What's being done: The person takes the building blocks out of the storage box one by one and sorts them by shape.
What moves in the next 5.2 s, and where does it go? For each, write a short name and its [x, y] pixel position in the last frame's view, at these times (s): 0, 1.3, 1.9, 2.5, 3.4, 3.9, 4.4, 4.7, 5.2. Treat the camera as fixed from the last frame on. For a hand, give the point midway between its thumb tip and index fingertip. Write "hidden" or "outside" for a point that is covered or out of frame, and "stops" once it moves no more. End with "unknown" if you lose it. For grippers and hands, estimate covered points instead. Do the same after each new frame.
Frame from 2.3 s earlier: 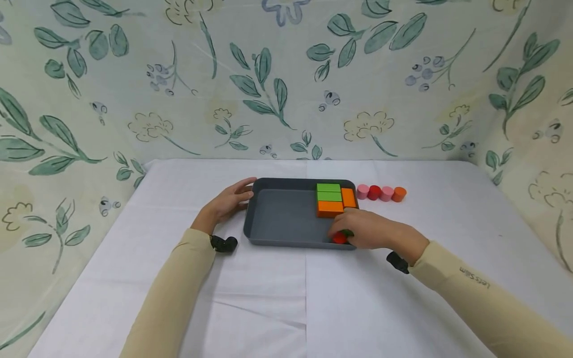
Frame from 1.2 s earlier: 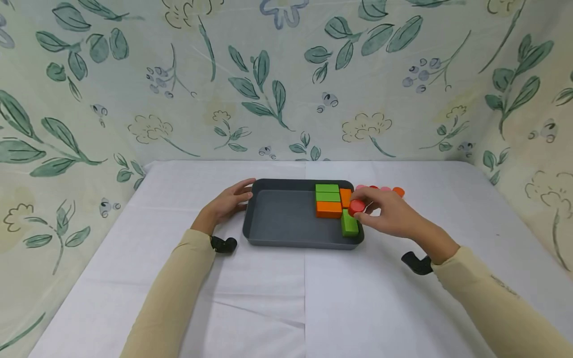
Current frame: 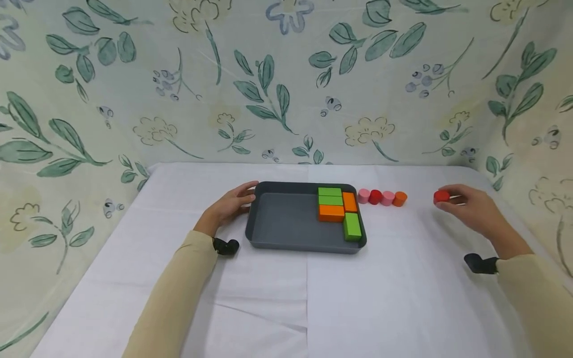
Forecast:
red cylinder block: [441, 198] [413, 199] stops
orange rectangular block: [331, 213] [331, 213] [331, 213] [331, 213] [331, 213] [331, 213] [327, 212] [326, 217] [323, 226]
right hand: [444, 197] [418, 200] [417, 200] [409, 171] [344, 194] [334, 208] [330, 215] [328, 219] [328, 227]

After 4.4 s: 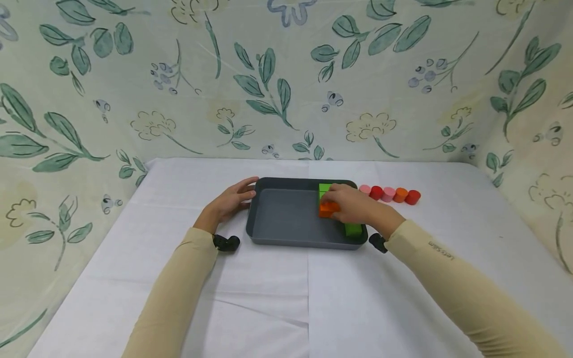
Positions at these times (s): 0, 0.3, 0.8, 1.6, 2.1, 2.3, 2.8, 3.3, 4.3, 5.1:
orange rectangular block: [329, 209] [327, 214] [324, 223] [328, 207] [367, 193] [394, 202] [415, 214] [382, 220] [371, 215] [372, 217]
right hand: [331, 212] [329, 216] [329, 224] [332, 208] [371, 195] [396, 204] [417, 217] [386, 219] [375, 215] [373, 212]

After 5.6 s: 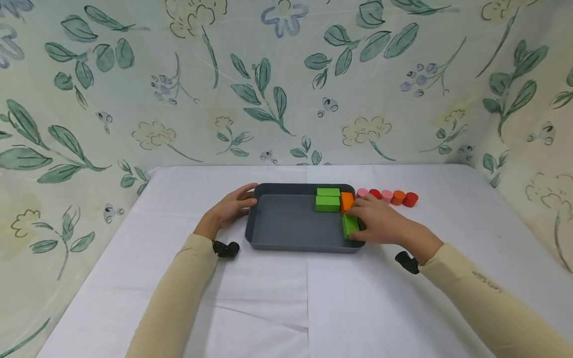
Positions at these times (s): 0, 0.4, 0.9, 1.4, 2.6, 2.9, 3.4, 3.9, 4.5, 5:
green rectangular block: [350, 226] [350, 227] [344, 227] [346, 219] [401, 217] [394, 216] [388, 218] [384, 218] stops
right hand: [352, 228] [353, 227] [346, 228] [347, 220] [403, 218] [395, 218] [388, 218] stops

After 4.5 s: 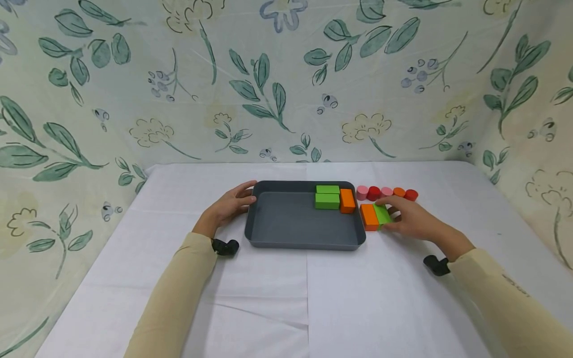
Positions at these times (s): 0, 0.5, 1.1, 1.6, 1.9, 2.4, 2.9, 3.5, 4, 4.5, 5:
orange rectangular block: [347, 201] [347, 201] [347, 201] [347, 201] [346, 200] [343, 201] [346, 190] [394, 187] [425, 215] [418, 222] [410, 222]
right hand: [383, 217] [384, 212] [367, 196] [351, 191] [347, 195] [346, 201] [347, 189] [394, 186] [424, 213] [418, 223] [410, 222]

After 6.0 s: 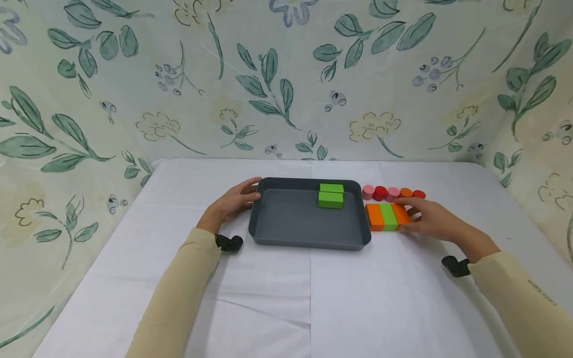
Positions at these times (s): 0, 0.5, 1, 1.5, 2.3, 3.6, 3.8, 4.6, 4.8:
green rectangular block: [330, 200] [330, 200] [330, 200] [330, 200] [324, 208] [322, 201] [335, 195] [401, 201] [420, 206]
right hand: [400, 217] [399, 218] [389, 196] [346, 196] [329, 208] [324, 202] [337, 197] [402, 204] [421, 210]

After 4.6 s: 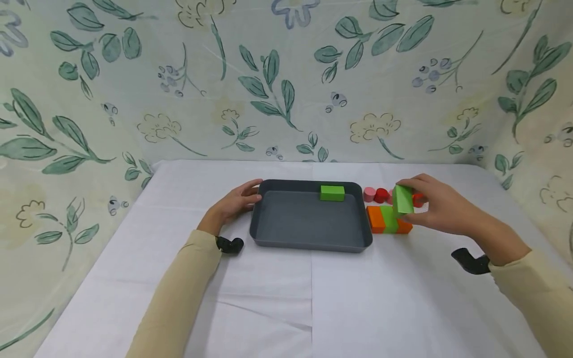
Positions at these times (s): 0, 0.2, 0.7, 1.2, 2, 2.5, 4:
green rectangular block: [403, 201] [422, 205] [448, 222] [435, 225] [417, 218] stops
right hand: [404, 204] [423, 210] [451, 225] [440, 225] [419, 219] [416, 221] [365, 194]

